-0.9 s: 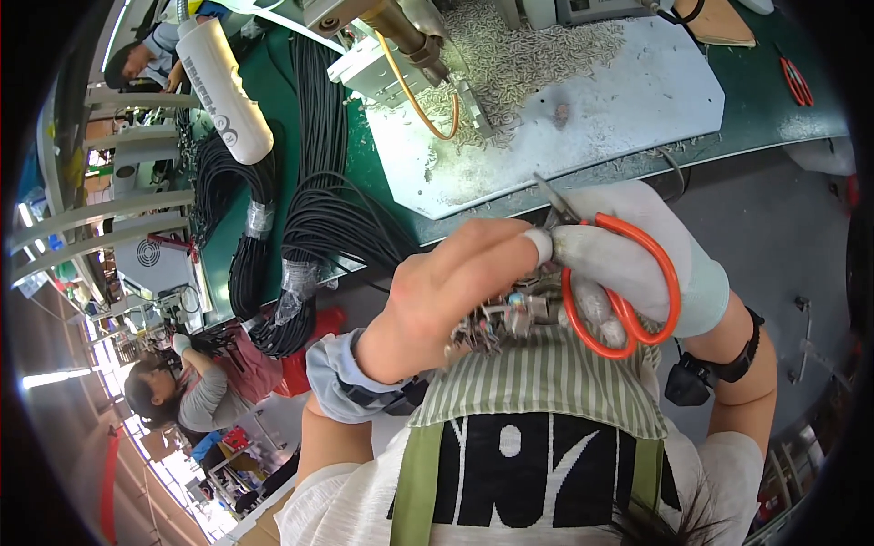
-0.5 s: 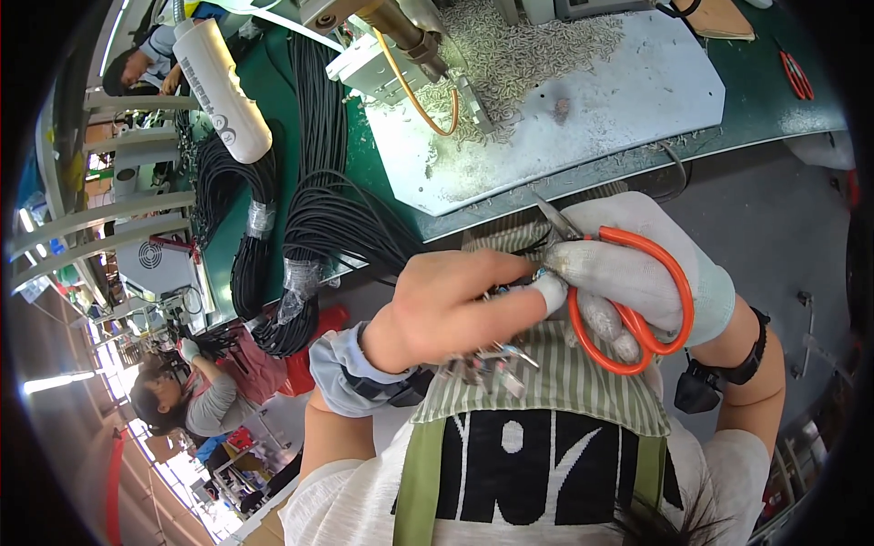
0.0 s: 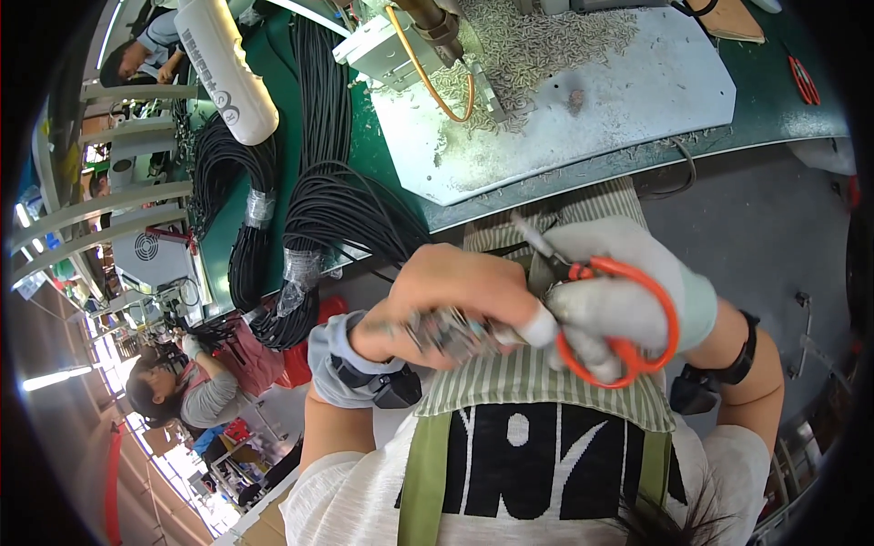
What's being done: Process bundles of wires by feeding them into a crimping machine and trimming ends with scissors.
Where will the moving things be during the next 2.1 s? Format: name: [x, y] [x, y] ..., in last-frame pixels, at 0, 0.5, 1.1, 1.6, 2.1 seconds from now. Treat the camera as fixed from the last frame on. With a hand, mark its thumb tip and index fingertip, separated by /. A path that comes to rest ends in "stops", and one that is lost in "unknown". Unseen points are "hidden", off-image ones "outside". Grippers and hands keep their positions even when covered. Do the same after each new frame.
orange-handled scissors: [601, 298] [584, 283] [588, 300] [567, 282] [568, 144]
black cable bundle with metal connectors: [448, 328] [423, 244] [493, 291] [456, 237] [411, 173]
left hand: [503, 340]/[527, 325] [508, 238]/[484, 223] [544, 273]/[538, 244] [527, 237]/[504, 219] [443, 123]/[437, 122]
right hand: [547, 314]/[561, 325] [576, 253]/[574, 225] [563, 284]/[566, 255] [556, 249]/[556, 224] [540, 121]/[564, 129]

